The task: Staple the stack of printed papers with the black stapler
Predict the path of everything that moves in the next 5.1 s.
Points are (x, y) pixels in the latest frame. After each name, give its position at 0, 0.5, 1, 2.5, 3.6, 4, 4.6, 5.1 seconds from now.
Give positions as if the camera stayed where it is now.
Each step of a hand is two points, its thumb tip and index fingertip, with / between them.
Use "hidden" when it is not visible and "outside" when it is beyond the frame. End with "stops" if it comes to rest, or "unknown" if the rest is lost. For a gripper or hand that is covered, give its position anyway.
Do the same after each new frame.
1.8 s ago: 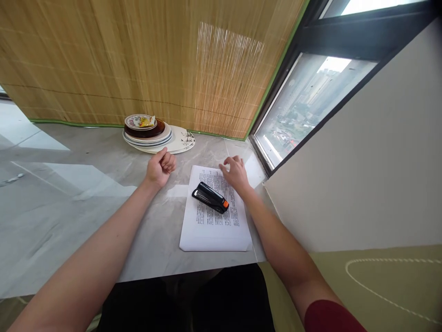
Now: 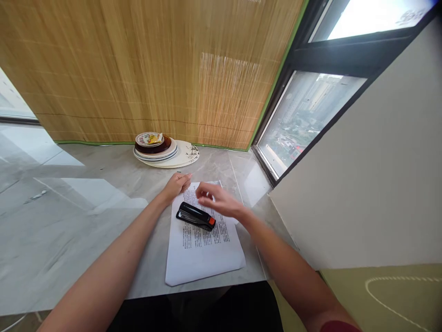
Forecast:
black stapler with orange button: (196, 217) (206, 180) (202, 185) (202, 186) (206, 176) (199, 194) (193, 197) (192, 198)
left hand: (195, 175)/(180, 186) (194, 173)/(183, 185) (185, 164)/(184, 174) (182, 164)/(184, 172) (188, 173)/(192, 170) (185, 179)/(187, 167) (194, 186)/(197, 173) (185, 188)/(197, 168)
right hand: (193, 202)/(197, 200) (207, 185)/(202, 172) (204, 187)/(198, 177) (208, 184)/(202, 178) (211, 182)/(201, 179) (198, 196)/(197, 188) (192, 198)/(185, 186) (192, 196)/(183, 192)

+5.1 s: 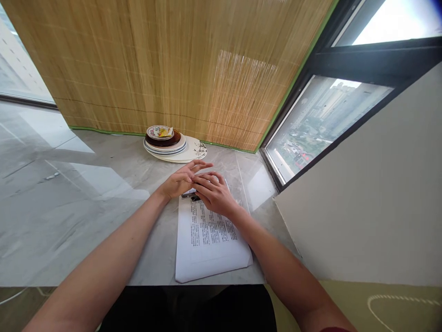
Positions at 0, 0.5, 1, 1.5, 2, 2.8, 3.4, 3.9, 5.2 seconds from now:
black stapler with orange button: (198, 195) (198, 195) (198, 195) (198, 195) (206, 186) (218, 179) stops
small strip of staples: hidden hidden (184, 169) (184, 167) (183, 162) (197, 176) hidden hidden hidden
left hand: (192, 183)/(205, 164) (192, 178)/(199, 164) (182, 174)/(186, 169) (185, 170)/(188, 171) (185, 165)/(188, 161) (202, 175)/(203, 176) (203, 179)/(206, 180) (202, 179)/(205, 181) (202, 179)/(202, 179)
right hand: (198, 191)/(190, 187) (208, 182)/(202, 175) (239, 176)/(238, 175) (232, 171)/(230, 173) (205, 187)/(202, 178) (215, 180)/(212, 172) stops

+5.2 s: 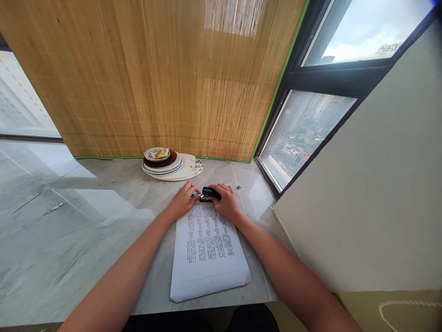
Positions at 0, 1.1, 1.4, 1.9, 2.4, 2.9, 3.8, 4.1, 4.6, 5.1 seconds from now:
black stapler with orange button: (210, 195) (218, 192) (214, 199) (234, 182) (231, 185) (233, 188) (229, 201) (228, 202) (224, 202) (221, 203)
stack of printed papers: (207, 246) (207, 246) (207, 246) (207, 246) (208, 241) (203, 238) (199, 233) (194, 234) (198, 237) (198, 239)
left hand: (200, 196)/(200, 196) (201, 195)/(203, 196) (203, 201)/(204, 190) (193, 185)/(193, 185) (206, 205)/(211, 201) (204, 205)/(212, 203) (213, 212)/(215, 202) (213, 216)/(219, 211) (215, 226)/(223, 217) (216, 226)/(224, 219)
right hand: (212, 196)/(207, 190) (217, 194)/(215, 187) (212, 199)/(208, 193) (230, 183)/(233, 177) (232, 187)/(232, 181) (235, 191)/(230, 184) (234, 205)/(227, 202) (230, 206)/(224, 202) (215, 194)/(222, 205) (215, 194)/(220, 204)

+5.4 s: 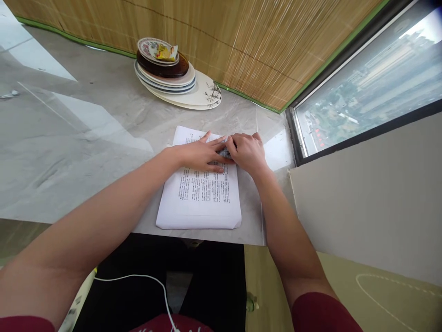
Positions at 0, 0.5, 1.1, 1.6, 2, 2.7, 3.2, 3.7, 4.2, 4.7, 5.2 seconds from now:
black stapler with orange button: (231, 149) (231, 149) (237, 147) (249, 151) (247, 147) (216, 165) (245, 179) (250, 184) stops
stack of printed papers: (201, 179) (201, 179) (201, 179) (201, 179) (201, 179) (202, 183) (233, 188) (233, 186) (185, 176) (137, 181) (178, 190)
left hand: (223, 172)/(232, 167) (223, 173)/(232, 168) (222, 173)/(232, 166) (221, 172)/(234, 156) (219, 169)/(224, 160) (184, 113)/(187, 122) (131, 124)/(129, 110) (132, 137)/(128, 121) (129, 135)/(129, 121) (106, 124)/(116, 111) (125, 134)/(133, 129)
right hand: (229, 137)/(231, 151) (230, 138)/(230, 150) (228, 143)/(230, 144) (244, 153)/(247, 147) (247, 153)/(248, 144) (215, 172)/(215, 166) (246, 182)/(249, 175) (248, 151)/(246, 145) (196, 138)/(200, 129) (156, 150)/(138, 143) (204, 149)/(197, 146)

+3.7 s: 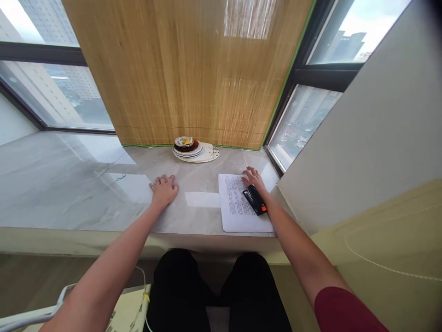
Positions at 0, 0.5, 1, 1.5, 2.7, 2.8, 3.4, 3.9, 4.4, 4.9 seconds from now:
black stapler with orange button: (255, 200) (255, 200) (255, 200) (255, 200) (230, 175) (229, 175) (230, 173) (221, 183) stops
stack of printed papers: (242, 203) (208, 202) (182, 206) (207, 204) (219, 201) stops
left hand: (176, 183)/(173, 176) (174, 183)/(173, 176) (165, 179)/(168, 172) (173, 182)/(176, 179) (186, 190)/(190, 180) (186, 189)/(190, 181) (217, 178)/(222, 176) (210, 180)/(219, 178) (210, 178)/(215, 177) (211, 178)/(215, 178)
right hand: (245, 177)/(243, 174) (211, 177)/(212, 171) (189, 188)/(179, 186) (216, 180)/(212, 180) (228, 176)/(226, 167) (229, 175)/(227, 166) (230, 173)/(232, 167) (221, 183)/(219, 177) (232, 176)/(238, 179) (229, 172)/(238, 178)

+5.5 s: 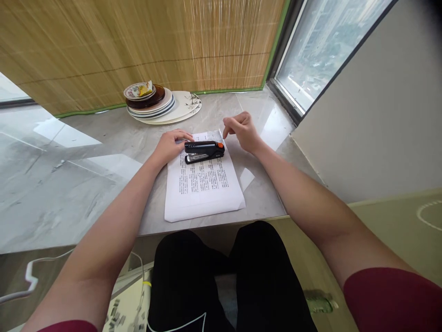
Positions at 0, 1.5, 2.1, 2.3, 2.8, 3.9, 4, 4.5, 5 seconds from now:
black stapler with orange button: (204, 151) (205, 129) (204, 131) (205, 131) (202, 146) (206, 154) stops
left hand: (190, 143)/(194, 143) (186, 129)/(194, 131) (184, 129)/(191, 130) (185, 130)/(189, 130) (176, 123)/(176, 119) (180, 130)/(181, 122) (160, 126)/(166, 122) (161, 137)/(166, 137) (173, 127)/(174, 127)
right hand: (218, 123)/(223, 133) (208, 133)/(199, 132) (207, 133)/(198, 133) (208, 130)/(201, 130) (199, 152)/(201, 146) (206, 131)/(200, 132) (221, 122)/(218, 123) (232, 126)/(231, 126) (226, 120)/(225, 122)

